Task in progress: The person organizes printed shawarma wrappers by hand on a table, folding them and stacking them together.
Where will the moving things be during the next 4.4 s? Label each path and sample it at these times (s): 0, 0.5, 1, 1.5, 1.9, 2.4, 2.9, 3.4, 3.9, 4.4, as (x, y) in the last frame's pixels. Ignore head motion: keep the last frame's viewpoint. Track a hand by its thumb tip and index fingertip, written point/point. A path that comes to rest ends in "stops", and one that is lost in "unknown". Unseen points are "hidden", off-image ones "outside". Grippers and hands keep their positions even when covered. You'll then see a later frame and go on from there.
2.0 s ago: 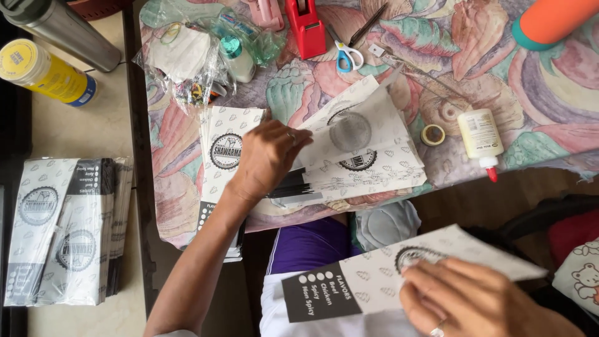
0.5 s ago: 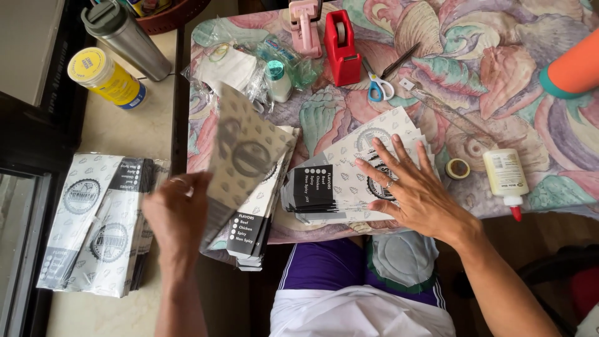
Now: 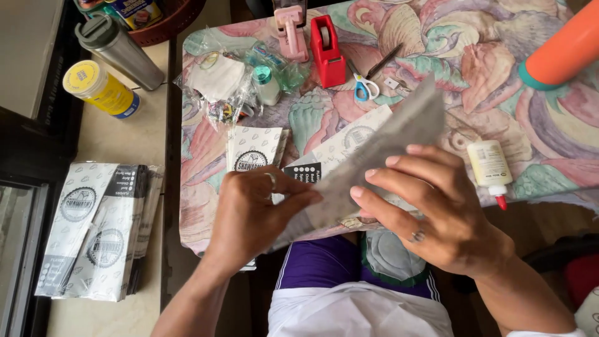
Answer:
folded bunch of shawarma wrappers: (360, 168) (384, 215) (396, 303) (365, 246) (356, 240) (344, 246) (392, 257) (374, 290) (368, 237) (360, 241)
printed shawarma wrapper: hidden (384, 177) (368, 172) (353, 174) (353, 174) (353, 174) hidden hidden hidden hidden
printed shawarma wrapper: hidden hidden hidden hidden hidden hidden (366, 166) (350, 154) (345, 170) (345, 170)
left hand: (319, 196)/(312, 190) (344, 180)/(336, 182) (342, 163)/(341, 166) (356, 240)/(355, 237) (360, 224)/(358, 221) (360, 226)/(351, 223) (345, 128)/(333, 122) (332, 163)/(323, 165) (360, 244)/(352, 247) (350, 239)/(350, 237)
right hand: (360, 202)/(357, 190) (379, 226)/(387, 237) (414, 299)/(412, 308) (379, 227)/(386, 236) (378, 224)/(373, 219) (370, 222)/(371, 212) (438, 274)/(430, 270) (415, 294)/(402, 290) (381, 226)/(384, 234) (367, 232)/(372, 226)

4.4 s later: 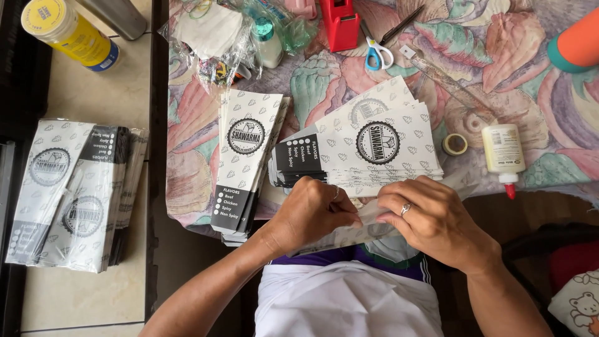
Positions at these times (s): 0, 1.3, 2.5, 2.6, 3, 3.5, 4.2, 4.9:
folded bunch of shawarma wrappers: (370, 225) (376, 223) (384, 291) (384, 277) (378, 217) (373, 223) (390, 291) (372, 222)
printed shawarma wrapper: hidden hidden hidden hidden hidden hidden (369, 131) (355, 143)
left hand: (355, 220)/(355, 218) (356, 213)/(350, 212) (326, 124)/(324, 128) (333, 154)/(328, 159) (364, 221)/(356, 219) (359, 217)/(359, 215) (328, 119)/(325, 117) (358, 216)/(355, 210)
right hand: (375, 215)/(383, 209) (380, 212)/(386, 204) (398, 296)/(393, 298) (403, 277)/(393, 279) (397, 204)/(400, 219) (378, 213)/(385, 203) (406, 315)/(400, 309) (379, 210)/(376, 201)

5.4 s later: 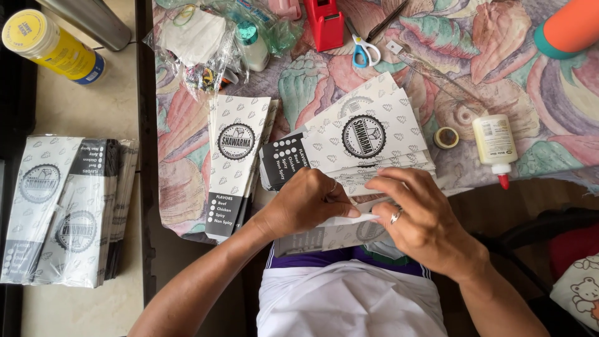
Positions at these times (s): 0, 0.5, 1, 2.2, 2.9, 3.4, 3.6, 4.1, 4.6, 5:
folded bunch of shawarma wrappers: (356, 229) (372, 254) (393, 254) (379, 150) (350, 164) stops
printed shawarma wrapper: hidden (367, 151) (343, 134) (353, 113) hidden hidden hidden hidden hidden hidden
left hand: (353, 211)/(346, 208) (321, 113)/(321, 123) (300, 105)/(298, 107) (316, 176)/(312, 169) (339, 200)/(322, 155) (328, 196)/(322, 126) (329, 198)/(323, 129) (335, 172)/(328, 137) (322, 172)/(310, 130) (253, 186)/(230, 168)
right hand: (368, 207)/(375, 209) (371, 305)/(380, 303) (439, 336)/(412, 254) (442, 123)/(407, 124) (367, 191)/(359, 133) (386, 199)/(349, 121) (388, 194)/(348, 125) (333, 177)/(325, 138) (373, 168)/(376, 122) (381, 170)/(387, 114)

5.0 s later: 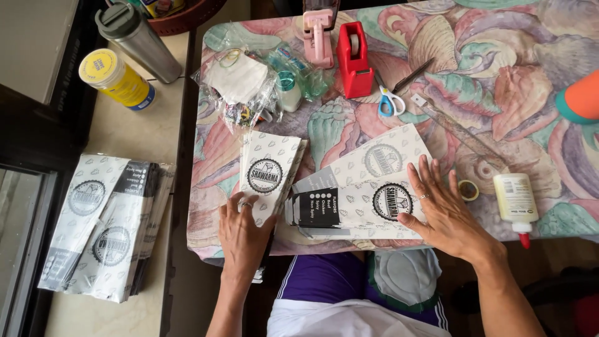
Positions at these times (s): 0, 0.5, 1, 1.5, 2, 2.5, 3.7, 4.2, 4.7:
folded bunch of shawarma wrappers: (261, 190) (250, 182) (436, 224) (416, 264) outside (408, 266) (401, 284) (416, 312) outside
printed shawarma wrapper: hidden hidden hidden (410, 205) (389, 178) (378, 207) (378, 207) hidden hidden
printed shawarma wrapper: hidden hidden hidden hidden hidden hidden hidden (396, 206) (381, 190)
left hand: (275, 217)/(256, 198) (218, 181)/(220, 180) (362, 207)/(354, 200) (373, 206)/(362, 208) (364, 175)/(364, 179) (388, 272)/(382, 248) (388, 250)/(352, 255) (359, 162)/(343, 177) (350, 147)/(346, 149)
right hand: (400, 217)/(409, 165) (414, 219)/(411, 172) (411, 212)/(423, 203) (419, 247)/(429, 260) outside (414, 252)/(424, 257) (417, 244)/(422, 264) outside (412, 291)/(390, 242)

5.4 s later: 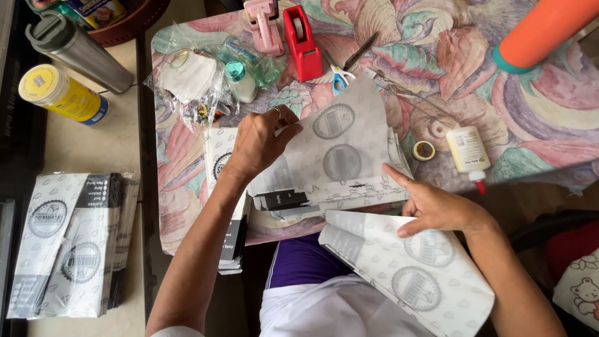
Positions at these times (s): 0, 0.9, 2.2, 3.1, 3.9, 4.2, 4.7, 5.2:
folded bunch of shawarma wrappers: (412, 262) (406, 258) (364, 236) (388, 286) (359, 224) (352, 222) (347, 223) (402, 301)
printed shawarma wrapper: (328, 150) (343, 150) (336, 173) hidden hidden hidden hidden hidden
printed shawarma wrapper: hidden hidden hidden (337, 149) (326, 163) stops
left hand: (298, 128)/(295, 123) (310, 153)/(325, 148) (351, 242)/(347, 238) (305, 138)/(301, 135) (342, 218)/(339, 213) (341, 219)/(336, 212) (334, 210)/(314, 215) (296, 135)/(291, 141)
right hand: (403, 236)/(389, 166) (354, 234)/(326, 165) (381, 248)/(373, 226) (396, 331)/(393, 315) (364, 207)/(362, 208) (361, 216)/(358, 206) (353, 218)/(358, 214) outside/(409, 307)

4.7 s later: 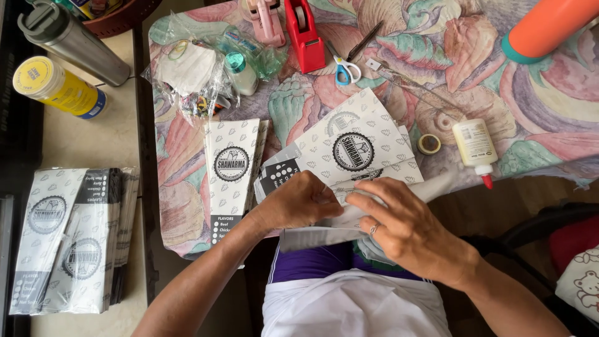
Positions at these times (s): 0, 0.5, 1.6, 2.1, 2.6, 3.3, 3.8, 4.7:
folded bunch of shawarma wrappers: (351, 220) (407, 299) (344, 173) stops
folded bunch of shawarma wrappers: (230, 183) (230, 183) (230, 183) (230, 183) (230, 183) (231, 180) (209, 170) (357, 208)
left hand: (338, 207)/(317, 212) (298, 130)/(293, 136) (326, 215)/(317, 138) (325, 209)/(317, 142) (334, 195)/(328, 159) (253, 192)/(229, 180) (179, 170)/(182, 171) (348, 197)/(333, 202)
right hand: (358, 216)/(362, 211) outside/(415, 306) (387, 208)/(333, 140) (383, 201)/(340, 136) (343, 191)/(332, 149) (373, 184)/(361, 141) (380, 185)/(368, 141) (373, 191)/(381, 202)

